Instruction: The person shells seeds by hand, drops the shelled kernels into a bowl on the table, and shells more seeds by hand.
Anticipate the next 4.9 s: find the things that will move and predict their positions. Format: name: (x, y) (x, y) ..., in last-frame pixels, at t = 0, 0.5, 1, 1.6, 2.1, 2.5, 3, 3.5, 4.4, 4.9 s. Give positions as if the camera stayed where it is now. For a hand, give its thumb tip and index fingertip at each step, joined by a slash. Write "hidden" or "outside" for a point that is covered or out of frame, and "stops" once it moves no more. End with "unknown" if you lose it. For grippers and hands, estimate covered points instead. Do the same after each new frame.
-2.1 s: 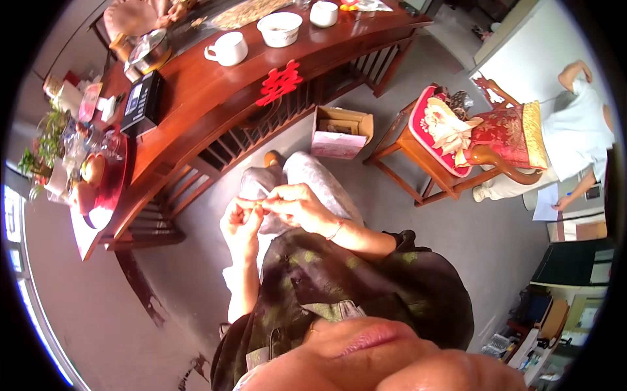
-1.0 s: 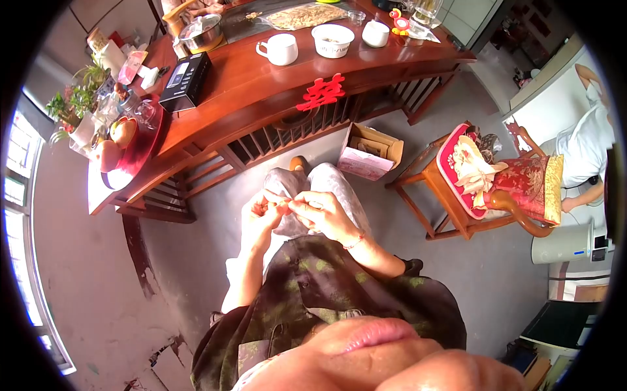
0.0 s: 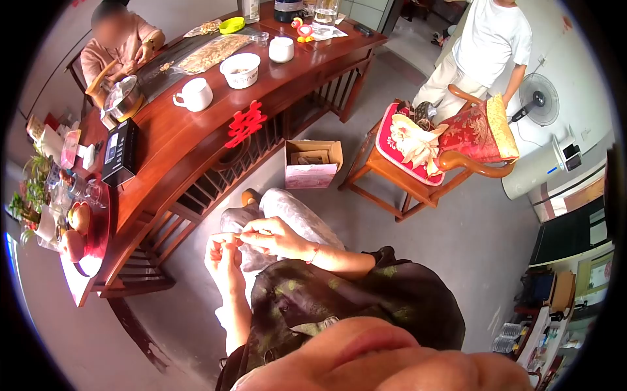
left hand: (230, 238)/(232, 241) (248, 244)/(246, 244) (257, 246)/(257, 245) (220, 243)/(223, 244) (207, 245)/(213, 234) (214, 234)/(229, 223) (228, 230)/(236, 223) (228, 235)/(234, 229) (224, 242)/(230, 242) (227, 245)/(232, 243)
right hand: (246, 237)/(242, 243) (252, 228)/(245, 240) (247, 228)/(239, 241) (250, 221)/(251, 239) (241, 242)/(236, 239) (241, 252)/(233, 244) (250, 238)/(243, 233) (245, 234)/(240, 228) (240, 241)/(242, 251) (241, 240)/(238, 248)

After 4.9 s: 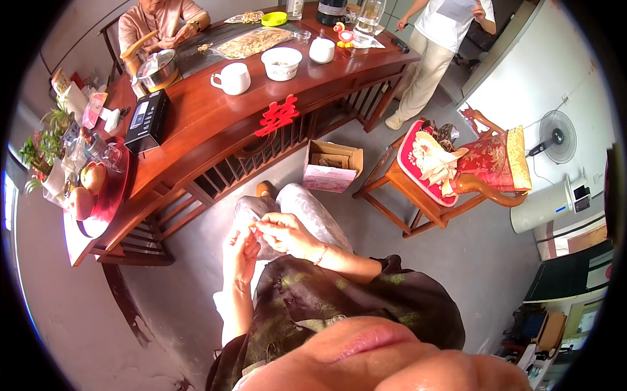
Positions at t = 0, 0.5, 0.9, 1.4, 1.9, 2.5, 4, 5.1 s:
left hand: (246, 228)/(251, 227) (248, 230)/(251, 229) (248, 235)/(250, 236) (251, 234)/(253, 237) (254, 234)/(253, 237) (252, 236)/(256, 235) (254, 225)/(255, 228) (260, 225)/(257, 227)
right hand: (262, 225)/(257, 232) (262, 228)/(258, 237) (261, 232)/(261, 237) (262, 232)/(263, 236) (265, 233)/(266, 240) (264, 236)/(265, 242) (263, 228)/(262, 229) (267, 223)/(265, 230)

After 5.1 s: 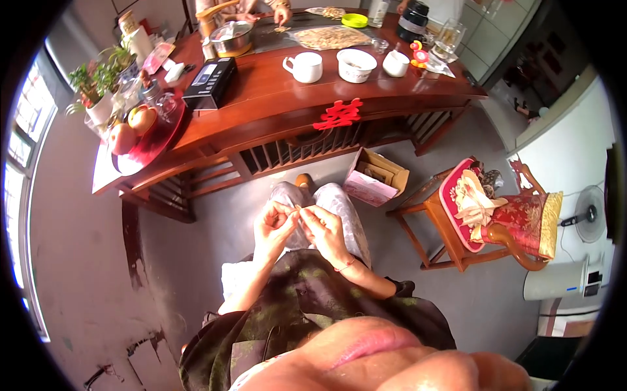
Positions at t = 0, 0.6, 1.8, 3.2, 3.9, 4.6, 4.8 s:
left hand: (297, 213)/(294, 214) (293, 218)/(290, 217) (313, 231)/(311, 226) (291, 211)/(290, 213) (290, 207)/(290, 210) (288, 198)/(290, 199) (291, 199)/(293, 200)
right hand: (304, 213)/(299, 219) (305, 213)/(300, 221) (307, 210)/(303, 219) (298, 219)/(295, 216) (295, 217)/(291, 209) (307, 202)/(305, 191) (303, 202)/(302, 196)

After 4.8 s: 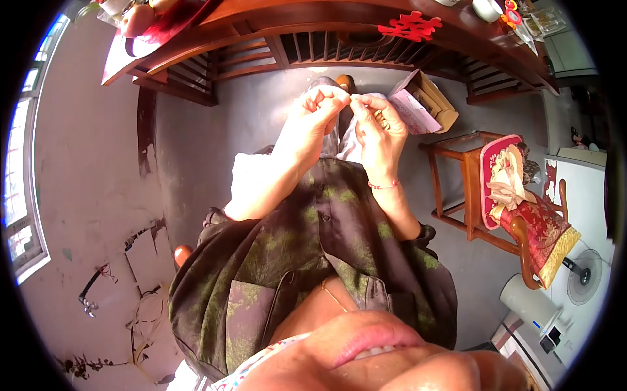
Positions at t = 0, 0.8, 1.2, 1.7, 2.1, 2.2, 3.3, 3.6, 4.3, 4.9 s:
handful of unshelled seeds: hidden hidden hidden (384, 138) (380, 122) (379, 117) (354, 126) (383, 121) hidden hidden
left hand: (342, 99)/(345, 101) (347, 102)/(347, 104) (323, 90)/(325, 91) (307, 82)/(318, 74) (293, 68)/(332, 59) (291, 68)/(333, 60) (316, 81)/(345, 80) (347, 105)/(356, 102) (342, 114)/(346, 112) (346, 118)/(343, 119)
right hand: (357, 108)/(357, 99) (359, 107)/(360, 103) (378, 106)/(370, 111) (388, 115)/(385, 120) (370, 99)/(355, 94) (355, 104)/(349, 96) (336, 114)/(341, 108) (364, 103)/(365, 104) (357, 119)/(350, 128) (359, 125)/(352, 135)

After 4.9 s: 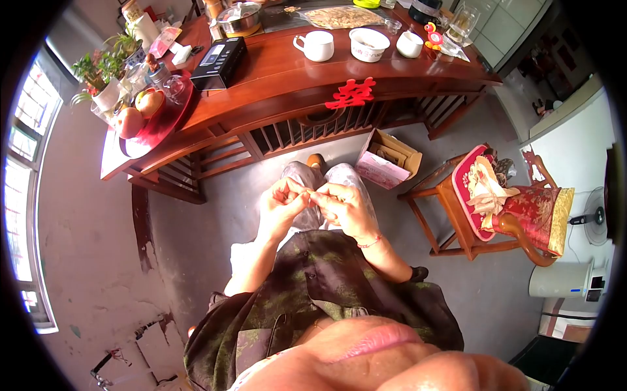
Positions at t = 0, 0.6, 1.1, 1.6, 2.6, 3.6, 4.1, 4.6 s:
left hand: (307, 192)/(305, 194) (309, 200)/(308, 197) (307, 201)/(305, 201) (307, 204)/(307, 200) (313, 202)/(311, 202) (311, 191)/(307, 194) (313, 179)/(316, 181) (314, 181)/(312, 179)
right hand: (318, 194)/(316, 204) (318, 199)/(317, 211) (317, 199)/(317, 209) (321, 199)/(320, 211) (324, 198)/(323, 210) (320, 196)/(319, 194) (326, 179)/(319, 188) (322, 182)/(319, 188)

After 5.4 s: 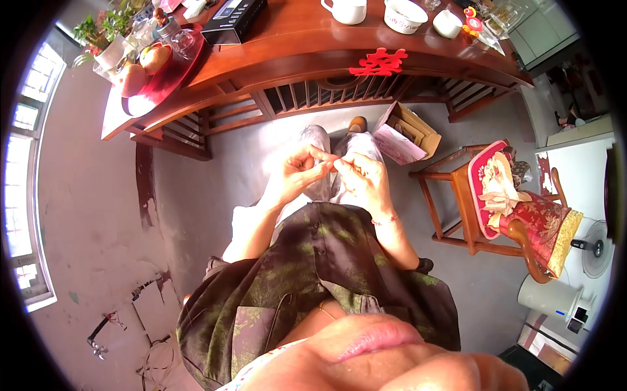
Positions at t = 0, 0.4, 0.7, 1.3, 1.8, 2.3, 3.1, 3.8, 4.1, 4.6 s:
handful of shelled kernels: hidden hidden hidden (316, 147) (322, 142) (336, 99) hidden hidden hidden (415, 8)
handful of unshelled seeds: hidden hidden (360, 169) (407, 110) hidden hidden (393, 158) (393, 164) (398, 160) hidden
left hand: (330, 167)/(332, 161) (327, 158)/(331, 157) (320, 142)/(326, 144) (314, 135)/(322, 134) (313, 131)/(324, 132) (333, 87)/(343, 80) outside outside (427, 7)/(432, 14) (370, 112)/(393, 122)
right hand: (340, 165)/(336, 171) (343, 163)/(338, 169) (358, 152)/(351, 161) (412, 86)/(406, 95) (466, 83)/(463, 93) (405, 138)/(405, 151) (395, 140)/(393, 146) (395, 142)/(393, 151) (400, 139)/(398, 150) (412, 113)/(400, 110)

